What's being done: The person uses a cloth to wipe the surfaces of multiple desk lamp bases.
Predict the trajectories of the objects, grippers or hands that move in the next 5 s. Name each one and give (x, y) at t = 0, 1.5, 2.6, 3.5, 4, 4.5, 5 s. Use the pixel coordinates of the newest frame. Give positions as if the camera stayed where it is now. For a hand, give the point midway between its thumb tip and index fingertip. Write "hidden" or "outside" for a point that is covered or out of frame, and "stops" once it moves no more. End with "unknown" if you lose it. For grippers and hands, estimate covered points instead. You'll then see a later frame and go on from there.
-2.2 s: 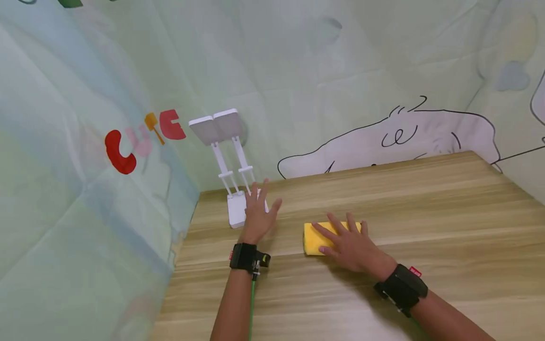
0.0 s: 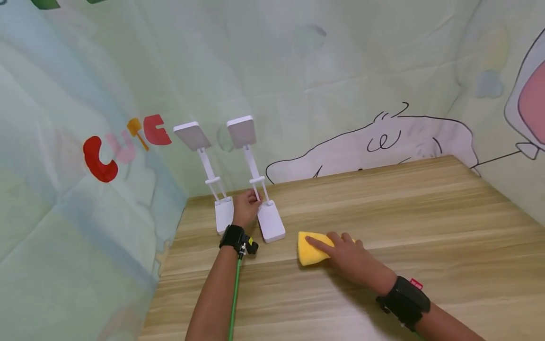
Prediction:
white folding desk lamp: (257, 180) (300, 194) stops
yellow cloth: (318, 247) (309, 230) (316, 256) (304, 235) (305, 241) (313, 267) (315, 259)
left hand: (267, 199) (305, 216) stops
right hand: (323, 247) (317, 229) (324, 253) (310, 231) (315, 240) (315, 273) (324, 253)

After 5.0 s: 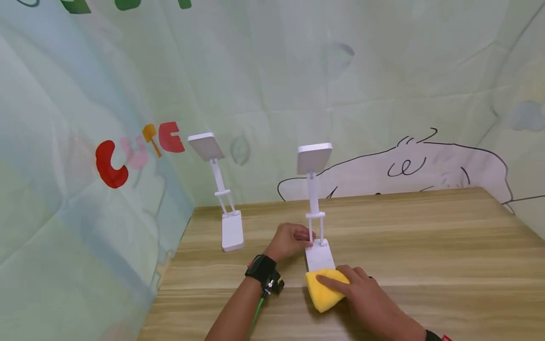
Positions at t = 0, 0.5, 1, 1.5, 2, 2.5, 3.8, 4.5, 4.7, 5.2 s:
yellow cloth: (327, 289) (320, 262) (320, 257) (326, 279) (328, 298) (300, 302) (344, 299) (320, 282) (316, 267) (315, 261)
right hand: (337, 284) (331, 257) (329, 253) (336, 277) (337, 297) (306, 301) (346, 305) (327, 277) (323, 264) (322, 255)

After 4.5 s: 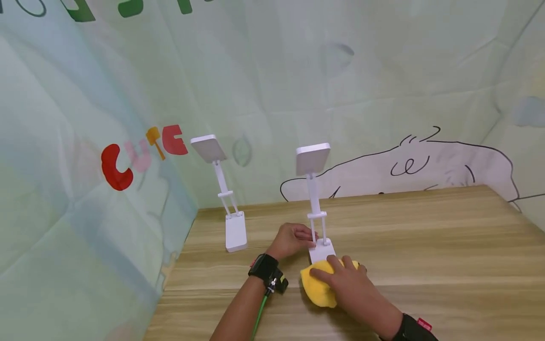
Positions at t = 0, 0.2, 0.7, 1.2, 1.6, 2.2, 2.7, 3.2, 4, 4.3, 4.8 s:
white folding desk lamp: (317, 215) (317, 215) (318, 216) (318, 216) (317, 216) (318, 215) (318, 215) (318, 215) (322, 214) (346, 207) (378, 193)
yellow cloth: (323, 282) (319, 267) (318, 261) (326, 279) (331, 295) (328, 285) (320, 260) (323, 267) (337, 299) (343, 305) (351, 307)
left hand: (322, 240) (322, 240) (321, 240) (323, 241) (322, 241) (322, 241) (322, 240) (322, 240) (325, 240) (345, 233) (376, 220)
right hand: (329, 277) (326, 264) (325, 255) (333, 274) (340, 292) (335, 279) (328, 254) (331, 262) (336, 304) (339, 315) (345, 323)

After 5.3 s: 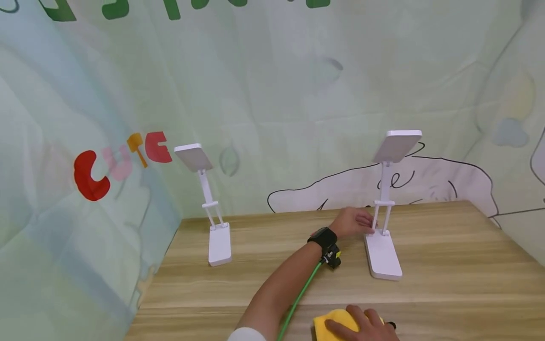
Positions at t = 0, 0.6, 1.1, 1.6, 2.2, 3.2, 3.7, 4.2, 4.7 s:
white folding desk lamp: (209, 204) (209, 204) (209, 204) (210, 206) (235, 209) (315, 229) (320, 234) stops
yellow cloth: (338, 326) (336, 325) (334, 325) (336, 321) (336, 321) (339, 317) (337, 320) (330, 299) (325, 275)
left hand: (379, 227) (277, 217) (217, 224) (222, 222) (247, 227) (319, 251) (323, 256) stops
right hand: outside outside (332, 340) (333, 336) (335, 336) (336, 329) (332, 332) (337, 293) (332, 268)

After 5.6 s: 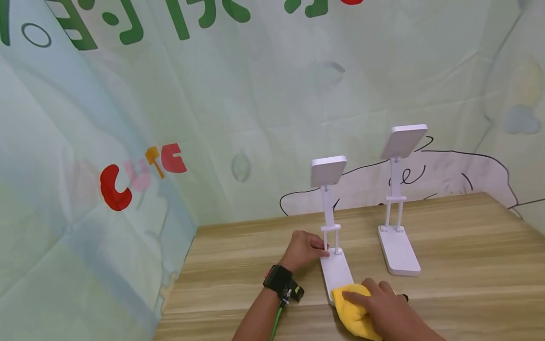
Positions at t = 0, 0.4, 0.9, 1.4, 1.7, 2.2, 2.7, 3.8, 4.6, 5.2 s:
yellow cloth: (356, 310) (356, 318) (340, 300) (333, 281) (330, 268) (338, 291) (343, 313) (336, 312) (362, 308) (312, 316)
right hand: (355, 309) (350, 328) (341, 291) (332, 272) (333, 259) (341, 282) (346, 306) (330, 326) (353, 320) (304, 335)

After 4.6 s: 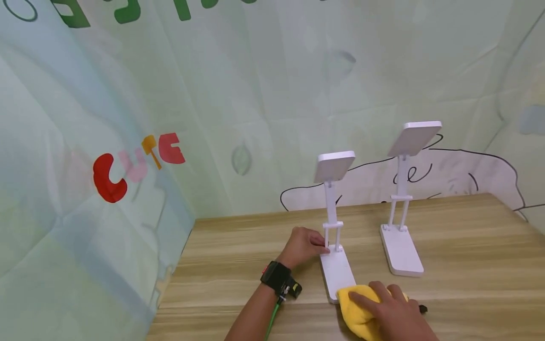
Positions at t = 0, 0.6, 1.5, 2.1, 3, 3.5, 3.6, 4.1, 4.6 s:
yellow cloth: (364, 310) (313, 316) (368, 300) (361, 281) (360, 280) (360, 303) (358, 302) (343, 283) (337, 267)
right hand: (354, 321) (304, 336) (371, 294) (362, 274) (361, 273) (361, 299) (358, 297) (345, 277) (340, 260)

